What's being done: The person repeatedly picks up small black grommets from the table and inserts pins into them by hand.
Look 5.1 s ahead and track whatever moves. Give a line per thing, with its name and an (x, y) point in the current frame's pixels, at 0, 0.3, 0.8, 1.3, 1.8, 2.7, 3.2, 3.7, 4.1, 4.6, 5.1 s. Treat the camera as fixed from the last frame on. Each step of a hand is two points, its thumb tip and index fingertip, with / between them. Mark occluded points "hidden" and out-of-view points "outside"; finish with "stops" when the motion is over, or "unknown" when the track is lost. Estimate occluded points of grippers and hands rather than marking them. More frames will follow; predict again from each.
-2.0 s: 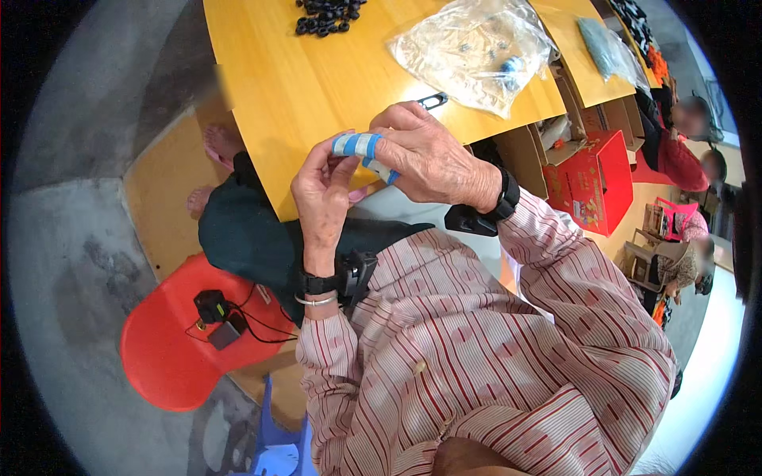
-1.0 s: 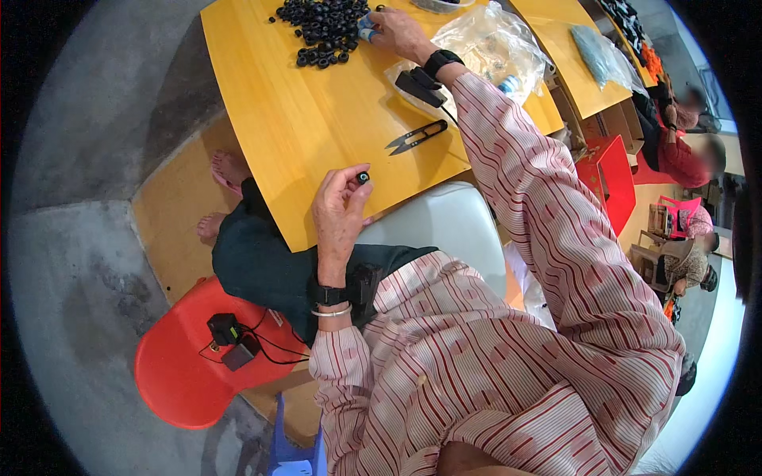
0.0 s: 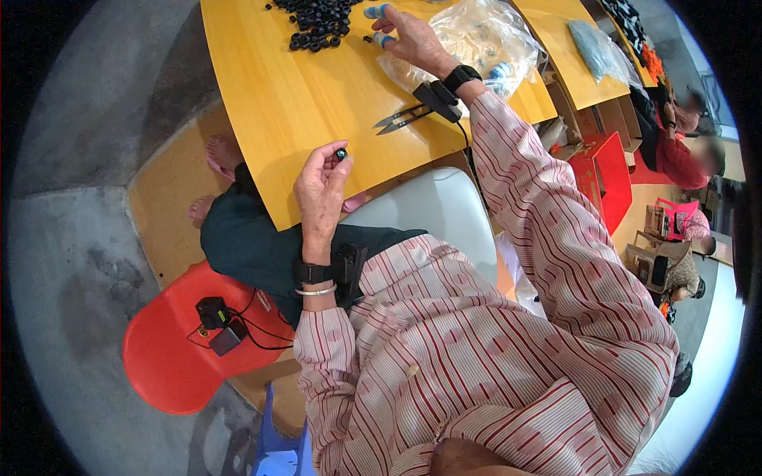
small black grommet: (341, 154) (343, 154) (309, 152) (292, 170) (303, 170) (323, 171) (324, 175) (324, 179) (320, 180) (324, 174) (328, 179)
small black pin: (367, 38) (355, 69) (330, 151) (317, 175) (326, 176) (325, 173) (329, 174) (331, 176) (327, 175) (321, 166) (325, 168)
left hand: (348, 161)/(343, 145) (349, 161)/(345, 146) (320, 157)/(309, 141) (306, 173)/(296, 156) (315, 177)/(305, 156) (323, 180)/(325, 158) (332, 184)/(323, 165) (330, 185)/(323, 173) (327, 186)/(321, 176) (316, 183)/(322, 170) (323, 187)/(323, 172)
right hand: (379, 38)/(376, 17) (374, 40)/(374, 19) (348, 148)/(325, 123) (340, 183)/(315, 155) (339, 181)/(324, 145) (342, 158)/(323, 151) (351, 165)/(329, 154) (348, 170)/(311, 142) (343, 167)/(314, 144) (361, 180)/(326, 153) (350, 169)/(331, 139)

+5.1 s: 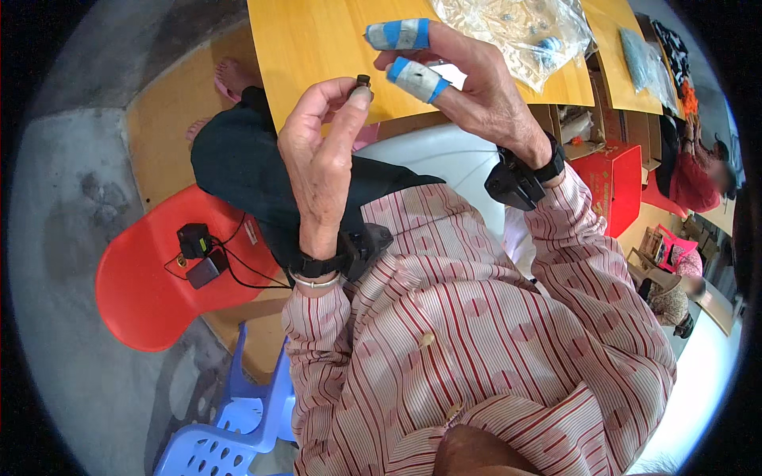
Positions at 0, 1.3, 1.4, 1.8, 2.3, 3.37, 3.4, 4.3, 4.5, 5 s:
small black grommet: (364, 90) (371, 84) (372, 84) (376, 90) (371, 93) (379, 104) (380, 105) (401, 98) hidden hidden
left hand: (358, 96)/(359, 84) (367, 89)/(371, 83) (368, 89)/(371, 83) (359, 85)/(371, 84) (341, 84)/(363, 84) (408, 142)/(378, 62) (409, 144)/(380, 64) (411, 136)/(378, 62) (357, 112)/(347, 76) (357, 99)/(352, 84)
right hand: (397, 79)/(381, 44) (401, 104)/(392, 75) (398, 104)/(395, 77) (389, 113)/(392, 78) (373, 121)/(377, 67) (386, 130)/(387, 87) (388, 132)/(385, 86) (409, 117)/(416, 84) (509, 88)/(515, 83) (566, 163)/(573, 157)

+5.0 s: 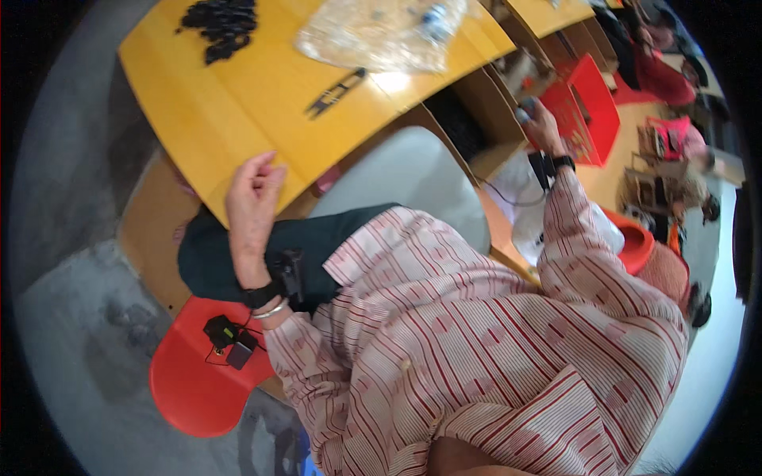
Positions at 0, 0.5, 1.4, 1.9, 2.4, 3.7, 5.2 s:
small black grommet: hidden hidden hidden hidden (285, 146) (290, 142) (251, 141)
left hand: (279, 170)/(271, 157) (266, 131)/(266, 131) (267, 138)/(270, 134) (275, 140)/(254, 124) (291, 151)/(285, 137) (296, 147)/(289, 135) (259, 139)/(255, 130)
right hand: (519, 112)/(524, 102) (508, 48)/(508, 32) (257, 33)/(242, 22) (266, 136)/(253, 120) (333, 71)/(319, 57) (406, 10)/outside (278, 138)/(250, 112)

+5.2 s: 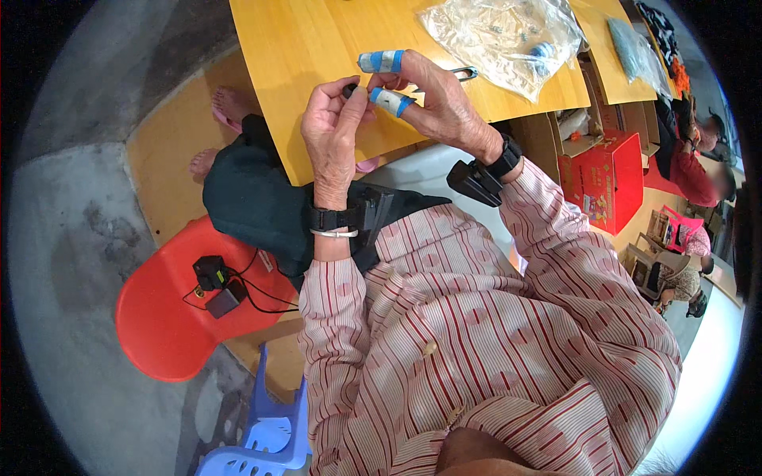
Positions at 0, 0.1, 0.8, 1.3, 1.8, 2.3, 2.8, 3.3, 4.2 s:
small black grommet: (350, 89) (352, 90) (373, 98) (369, 96) (360, 113) (352, 129) (353, 127) (326, 113) (322, 120)
left hand: (361, 91)/(356, 81) (363, 93)/(358, 81) (381, 107)/(375, 90) (374, 102)/(377, 88) (369, 121)/(375, 105) (357, 137)/(353, 123) (358, 134)/(353, 122) (335, 115)/(328, 105) (333, 121)/(322, 111)
right hand: (381, 98)/(368, 62) (382, 97)/(371, 61) (401, 93)/(372, 68) (412, 93)/(389, 64) (406, 131)/(370, 99) (387, 14)/outside outside (378, 110)/(355, 84) (370, 122)/(345, 85)

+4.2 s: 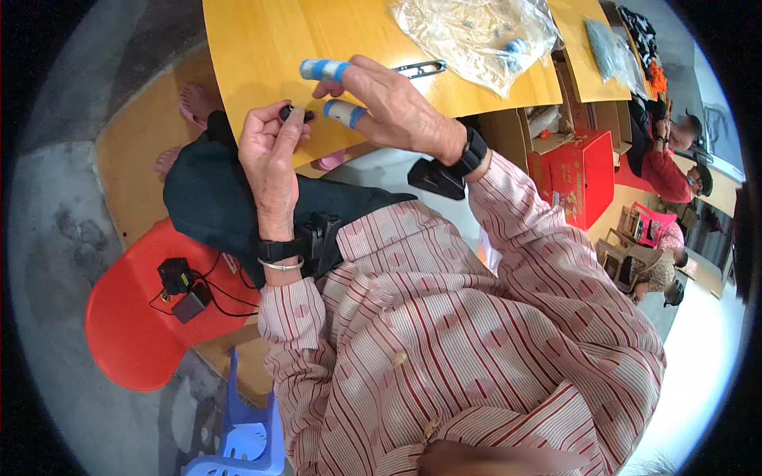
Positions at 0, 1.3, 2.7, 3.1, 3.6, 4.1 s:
small black grommet: (287, 113) (309, 107) (318, 117) (326, 121) (349, 120) (341, 125)
small black pin: (308, 115) (323, 104) (323, 109) (325, 106) (356, 109) (349, 119)
left hand: (299, 114)/(288, 104) (311, 117)/(307, 99) (321, 126)/(320, 107) (312, 133)/(319, 103) (344, 131)/(343, 108) (347, 135)/(341, 114)
right hand: (336, 115)/(312, 77) (337, 104)/(324, 67) (360, 94)/(325, 79) (376, 96)/(358, 48) (374, 112)/(347, 69) (366, 116)/(343, 81)

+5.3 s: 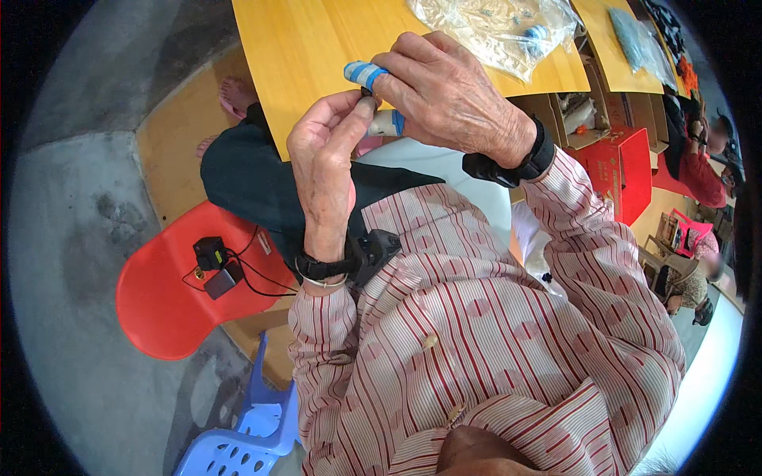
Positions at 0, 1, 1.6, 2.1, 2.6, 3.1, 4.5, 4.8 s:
small black grommet: (370, 101) (384, 111) (374, 109) (372, 124) (372, 120) (470, 68) hidden hidden
small black pin: (366, 92) hidden (377, 97) (374, 113) hidden hidden hidden hidden
left hand: (365, 105)/(369, 92) (377, 111)/(385, 106) (381, 138)/(336, 82) (398, 159)/(371, 90) (399, 152)/(371, 92) (342, 131)/(340, 110) (339, 125)/(341, 117) (340, 123)/(345, 112)
right hand: (397, 119)/(379, 80) (399, 135)/(395, 100) (386, 133)/(389, 92) (388, 146)/(384, 103) (391, 137)/(385, 101) (475, 83)/(486, 71) (295, 190)/(262, 161) (201, 302)/(170, 279)

